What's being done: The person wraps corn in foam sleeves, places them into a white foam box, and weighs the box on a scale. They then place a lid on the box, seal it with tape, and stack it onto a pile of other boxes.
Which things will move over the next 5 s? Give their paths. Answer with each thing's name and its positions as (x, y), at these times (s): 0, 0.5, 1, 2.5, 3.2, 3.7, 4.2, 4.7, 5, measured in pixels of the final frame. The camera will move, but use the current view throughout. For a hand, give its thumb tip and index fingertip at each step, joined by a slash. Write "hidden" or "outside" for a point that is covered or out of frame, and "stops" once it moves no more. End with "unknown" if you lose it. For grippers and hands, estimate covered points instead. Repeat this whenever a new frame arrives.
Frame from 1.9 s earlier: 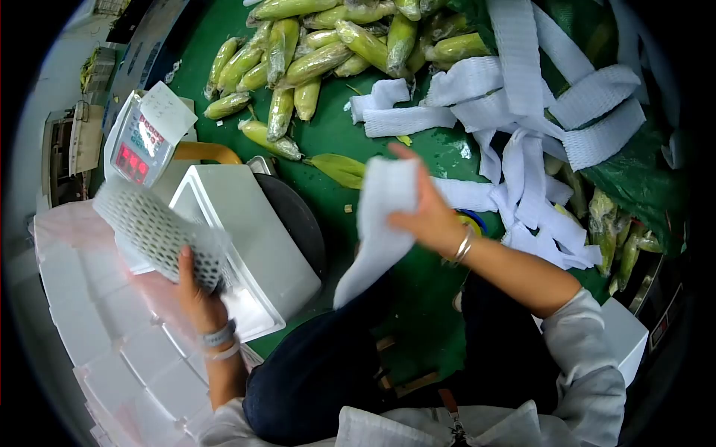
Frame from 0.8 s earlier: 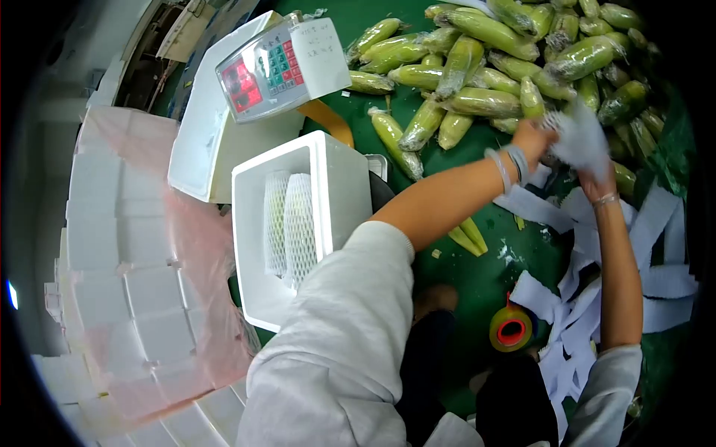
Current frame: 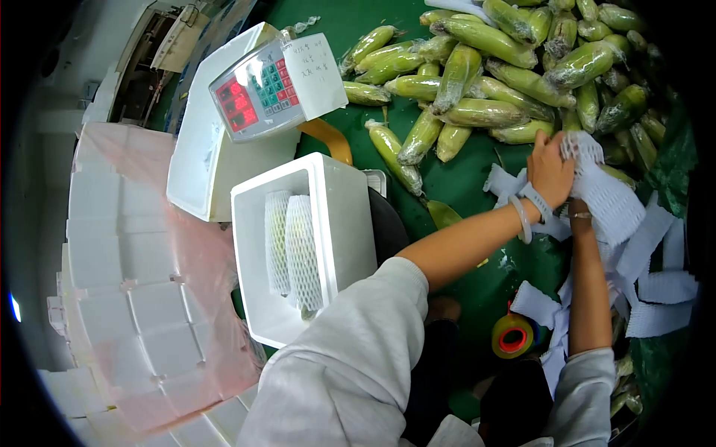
plastic-wrapped corn cob: (572, 125) (536, 188) (543, 174) (295, 248) stops
white foam net sleeve: (602, 188) (531, 182) (542, 171) (295, 248) stops
plastic-wrapped corn cob: hidden hidden hidden (563, 142) (563, 142) (571, 137) (538, 206) (509, 221) (493, 199)
white foam net sleeve: hidden hidden hidden (514, 174) (524, 279) (551, 157) (530, 208) (506, 226) (493, 204)
left hand: (566, 154)/(563, 138) (526, 178)/(530, 173) (533, 168)/(540, 177) (487, 283)/(484, 265) (527, 263)/(533, 248) (547, 146)/(554, 148) (526, 182)/(538, 186) (503, 196)/(507, 199) (494, 179)/(510, 196)
right hand: (569, 166)/(569, 158) (566, 182)/(554, 186) (550, 196)/(552, 192) (531, 185)/(527, 180) (539, 239)/(538, 237) (559, 150)/(571, 135) (559, 200)/(547, 204) (532, 214)/(528, 221) (533, 211)/(526, 227)

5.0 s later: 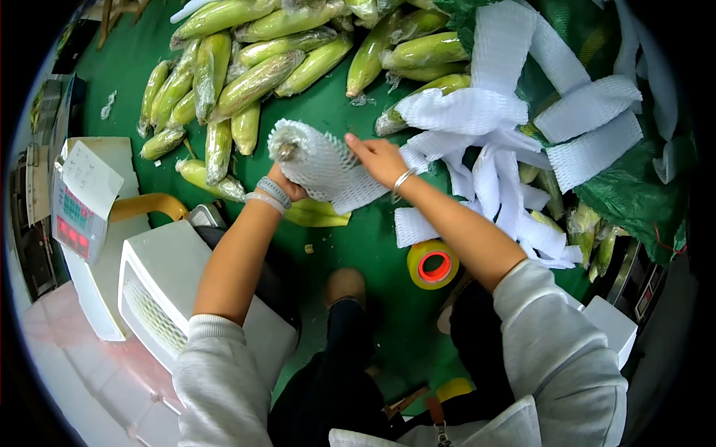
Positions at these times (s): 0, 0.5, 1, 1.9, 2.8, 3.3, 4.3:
plastic-wrapped corn cob: (154, 315) (154, 315) (154, 315) (154, 315) (154, 315) (154, 315) (166, 402)
white foam net sleeve: (154, 315) (154, 315) (154, 315) (154, 315) (154, 315) (154, 315) (166, 402)
plastic-wrapped corn cob: (308, 156) (316, 139) stops
white foam net sleeve: (313, 160) (316, 140) stops
plastic-wrapped corn cob: (420, 103) (420, 103) hidden hidden (401, 146) (356, 109) (195, 442)
white foam net sleeve: (386, 177) (397, 140) (439, 140) (446, 129) (402, 145) (358, 113) outside
left hand: (295, 138)/(322, 141) (289, 146)/(274, 149) (389, 144)/(366, 133) (404, 131)/(400, 140) (343, 159)/(350, 163) (326, 163)/(353, 136) (157, 413)/(159, 387)
right hand: (347, 141)/(358, 159) (422, 107)/(429, 94) (417, 116)/(400, 113) (427, 126)/(420, 112) (402, 157)/(402, 143) (368, 164)/(381, 103) outside/(198, 418)

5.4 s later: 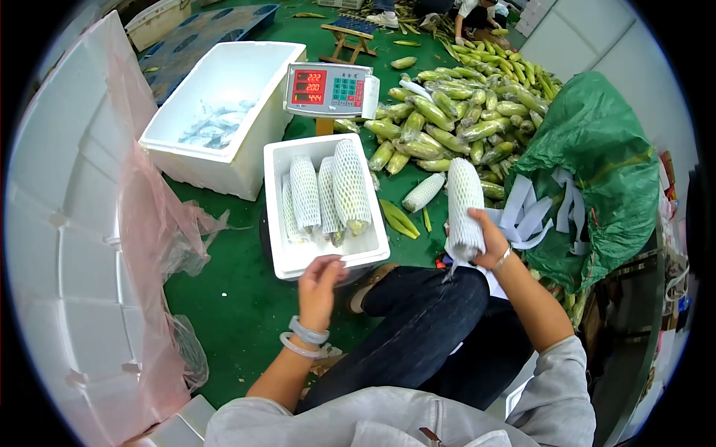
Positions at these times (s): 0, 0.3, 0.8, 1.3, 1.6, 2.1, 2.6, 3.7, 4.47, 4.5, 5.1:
corn cob in foam net: (304, 192) (304, 192) (304, 190) (301, 190) (365, 183) (442, 210) (443, 208) (455, 211) stops
plastic-wrapped corn cob: (464, 210) (441, 211) (448, 209) (448, 209) (448, 209) (460, 211) (470, 213) (443, 201) stops
white foam net sleeve: (464, 210) (441, 211) (448, 209) (448, 209) (448, 209) (460, 211) (470, 213) (443, 201) stops
left hand: (335, 264)/(340, 258) (309, 243)/(309, 239) (310, 197)/(309, 212) (301, 186)/(309, 192) (379, 207)/(373, 192) (435, 207)/(421, 195) (429, 200)/(420, 181) (450, 207)/(442, 190) (475, 210)/(472, 208) (479, 208)/(476, 205) (471, 201)/(475, 206)
right hand: (470, 210)/(453, 215) (438, 205)/(434, 208) (363, 188)/(375, 159) (345, 200)/(369, 167) (390, 162)/(376, 174) (443, 203)/(447, 208) (466, 210)/(477, 217) (469, 205)/(463, 207) (478, 220)/(480, 210) (482, 219)/(484, 207) (486, 205)/(483, 204)

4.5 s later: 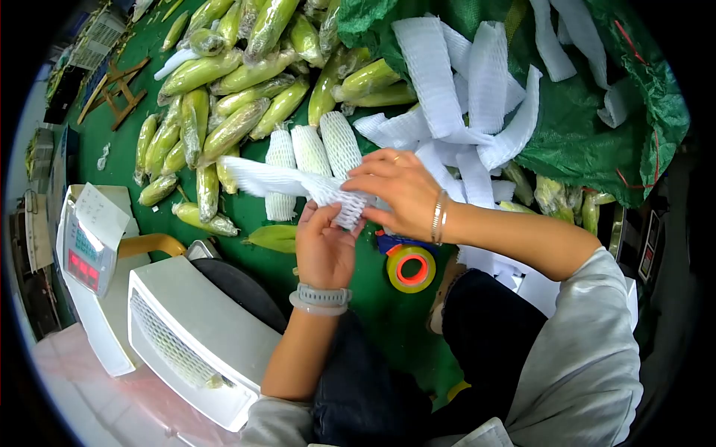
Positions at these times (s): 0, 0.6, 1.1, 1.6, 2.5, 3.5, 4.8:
plastic-wrapped corn cob: (178, 349) (178, 349) (178, 349) (178, 349) (178, 349) (178, 349) (161, 331)
white foam net sleeve: (176, 346) (176, 346) (176, 346) (176, 346) (176, 346) (176, 346) (161, 331)
plastic-wrapped corn cob: (280, 108) (280, 108) (280, 108) (230, 145) (266, 436) (176, 367) (176, 367)
white foam net sleeve: (296, 186) (326, 184) (263, 128) (271, 127) (272, 436) (176, 367) (176, 367)
left hand: (340, 204)/(337, 189) (328, 177)/(346, 170) (237, 127)/(222, 129) (239, 136)/(222, 135) outside outside/(237, 444) (193, 364)/(201, 355)
right hand: (365, 215)/(351, 188) (360, 164)/(354, 165) (269, 122)/(285, 113) (275, 99)/(277, 105) outside outside (186, 364)/(163, 348)

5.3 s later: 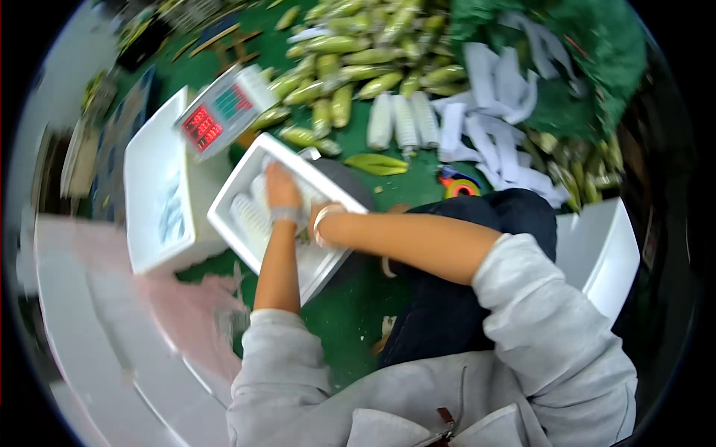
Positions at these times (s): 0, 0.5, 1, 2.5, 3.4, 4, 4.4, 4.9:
pale blue ice pack: hidden hidden hidden hidden hidden (177, 223) (287, 232) hidden
large foam box of ice packs: (168, 196) (168, 196) (168, 196) (155, 217) (169, 191) stops
wooden folding stool: (418, 323) (418, 323) (418, 323) (384, 307) hidden hidden (375, 315) (375, 315)
left hand: (287, 173)/(278, 162) (295, 183)/(279, 179) (224, 438)/(227, 416) (179, 235)/(172, 231) (211, 237)/(205, 230) (173, 220)/(168, 218) (282, 246)/(294, 216) (330, 241)/(333, 224)
right hand: (314, 222)/(316, 204) (554, 314)/(563, 297) (464, 321)/(463, 296) (363, 324)/(373, 311) (267, 184)/(258, 169) (279, 176)/(272, 161) (334, 115)/(328, 109) (520, 280)/(525, 272)

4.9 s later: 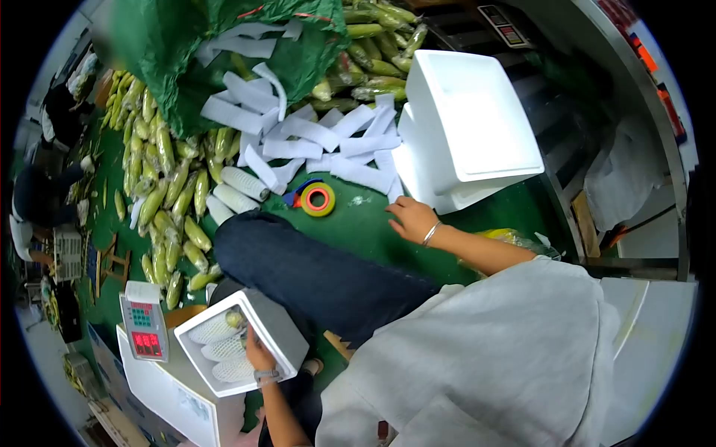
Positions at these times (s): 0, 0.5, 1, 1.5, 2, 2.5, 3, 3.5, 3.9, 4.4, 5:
small white foam box: (239, 342) (241, 347) (237, 352) (236, 347) (274, 388) (245, 345) (244, 348) (241, 344) stops
white foam lid: (420, 179) (423, 185) (432, 178) (308, 199) (231, 352) (232, 355) (239, 354) (222, 350) (222, 350) (222, 350) (224, 343)
tape dispenser with yellow roll: (317, 199) (317, 199) (317, 199) hidden hidden hidden hidden (303, 210) (195, 271) (225, 288) (228, 267)
empty white foam box: (472, 121) (472, 121) (464, 97) (428, 94) stops
left hand: (260, 336)/(251, 325) (285, 356)/(266, 352) (284, 355)/(263, 353) (286, 362)/(269, 357) (270, 413)/(277, 406) (247, 395)/(259, 389) (244, 391)/(245, 393) (227, 328)/(204, 326) (227, 328)/(202, 327) (220, 324)/(198, 327) (229, 309)/(205, 300)
right hand: (393, 222)/(391, 211) (415, 212)/(425, 216) (425, 189)/(420, 197) (420, 229)/(395, 246) (236, 322)/(241, 302) (256, 345)/(257, 335) (214, 206)/(212, 199) (300, 201)/(285, 193) (189, 272)/(170, 272) (216, 287)/(201, 297) (224, 267)/(206, 267)

